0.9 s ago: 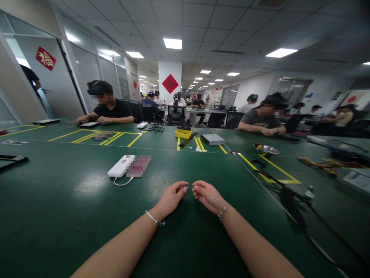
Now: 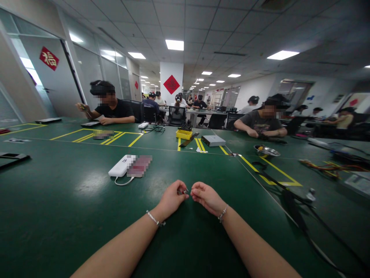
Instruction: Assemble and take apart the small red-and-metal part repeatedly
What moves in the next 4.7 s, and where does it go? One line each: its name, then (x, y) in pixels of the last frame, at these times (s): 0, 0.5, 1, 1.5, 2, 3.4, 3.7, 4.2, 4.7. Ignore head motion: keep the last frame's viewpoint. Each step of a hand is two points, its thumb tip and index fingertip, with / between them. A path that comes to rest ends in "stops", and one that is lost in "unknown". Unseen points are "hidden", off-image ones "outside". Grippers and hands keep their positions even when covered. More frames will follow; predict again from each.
right hand: (193, 190)/(194, 190) (192, 198)/(192, 192) (195, 188)/(193, 189) (193, 194)/(192, 189) (195, 187)/(193, 189) stops

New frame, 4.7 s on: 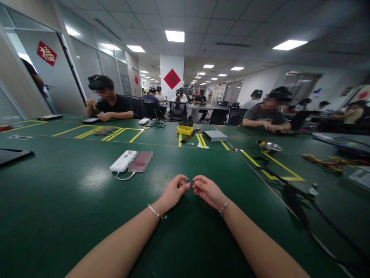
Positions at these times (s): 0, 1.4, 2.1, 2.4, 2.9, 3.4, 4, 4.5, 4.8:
small metal part: (189, 182) (188, 184) (187, 182) (185, 179) (187, 180) hidden hidden (253, 182) (253, 182)
small red plastic piece: (194, 182) (192, 184) (189, 182) (187, 179) (189, 180) hidden hidden (252, 182) (252, 182)
left hand: (189, 186)/(188, 181) (187, 190)/(187, 186) (186, 186)/(185, 182) (183, 183)/(181, 182) (185, 184)/(183, 182) (184, 188)/(184, 176) (185, 193)/(187, 187) (186, 193)/(188, 181) (187, 193)/(188, 183)
right hand: (196, 183)/(195, 182) (195, 185)/(194, 182) (190, 186)/(188, 179) (190, 189)/(187, 176) (191, 184)/(188, 177) (239, 172)/(237, 169) (253, 177)/(257, 174) (188, 195)/(186, 181) (212, 180)/(213, 172)

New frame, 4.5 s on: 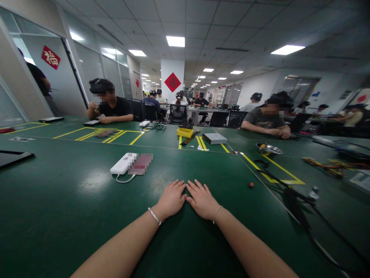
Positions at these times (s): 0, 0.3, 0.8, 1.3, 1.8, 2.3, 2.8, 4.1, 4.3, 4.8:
small metal part: (253, 185) (253, 185) hidden hidden hidden (188, 186) (182, 181) (186, 183) stops
small red plastic piece: (251, 185) (251, 185) (251, 185) (251, 185) (251, 185) (251, 185) hidden (191, 185) stops
right hand: (187, 198)/(186, 184) (211, 184)/(213, 175) (249, 184)/(251, 184) (251, 185)/(252, 184) (195, 188)/(195, 189) (214, 180)/(215, 179) (250, 189)/(248, 190) (194, 186)/(193, 184) stops

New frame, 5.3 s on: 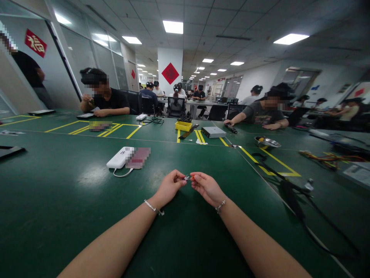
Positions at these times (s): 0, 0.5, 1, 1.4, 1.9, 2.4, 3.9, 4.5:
small metal part: (187, 178) (188, 179) (188, 181) (186, 178) (187, 180) (186, 180) (206, 170) hidden
left hand: (186, 182)/(184, 179) (186, 184)/(185, 177) (187, 184)/(187, 180) (185, 179)/(185, 178) (186, 184)/(185, 179) (188, 183)/(187, 180) (187, 186)/(187, 177) (186, 191)/(188, 181)
right hand: (195, 177)/(193, 175) (197, 174)/(194, 178) (194, 178)/(193, 177) (195, 178)/(193, 175) (193, 180)/(192, 177) (190, 181)/(192, 178) (208, 169)/(206, 168) (242, 170)/(243, 166)

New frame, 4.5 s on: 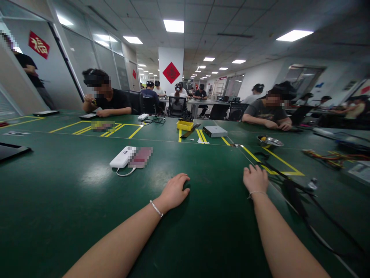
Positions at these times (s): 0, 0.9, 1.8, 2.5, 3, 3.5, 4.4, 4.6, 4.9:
small metal part: hidden hidden hidden hidden hidden (184, 176) (185, 182) (186, 184) (187, 185)
small red plastic piece: hidden hidden hidden (252, 178) (229, 176) (202, 173) (197, 181) stops
left hand: (188, 190)/(190, 180) (188, 190)/(192, 182) (188, 191)/(192, 181) (188, 182)/(188, 180) (183, 171)/(183, 170) (184, 175)/(188, 173) (188, 189)/(188, 181) stops
right hand: (244, 169)/(246, 165) (244, 173)/(253, 171) (249, 172)/(249, 173) (203, 174)/(202, 172) (253, 179)/(251, 176) (205, 172)/(203, 172) (199, 182)/(199, 179) stops

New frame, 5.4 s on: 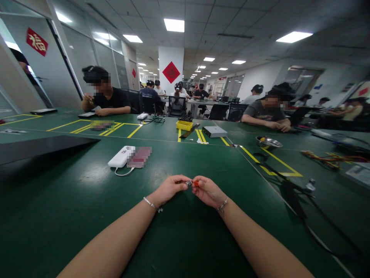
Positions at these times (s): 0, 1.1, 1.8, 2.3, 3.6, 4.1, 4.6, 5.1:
small metal part: (188, 183) (188, 179) (185, 176) (185, 177) hidden (256, 181) hidden hidden
small red plastic piece: (195, 184) (193, 178) (188, 177) (187, 177) hidden (255, 181) hidden hidden
left hand: (188, 187)/(193, 183) (189, 183)/(190, 180) (186, 179)/(185, 177) (185, 178)/(185, 178) (185, 187)/(186, 178) stops
right hand: (198, 184)/(195, 182) (194, 183)/(195, 177) (189, 182)/(188, 172) (190, 180)/(187, 174) (244, 172)/(243, 166) (197, 183)/(195, 175) (252, 179)/(259, 179) (255, 177)/(255, 176)

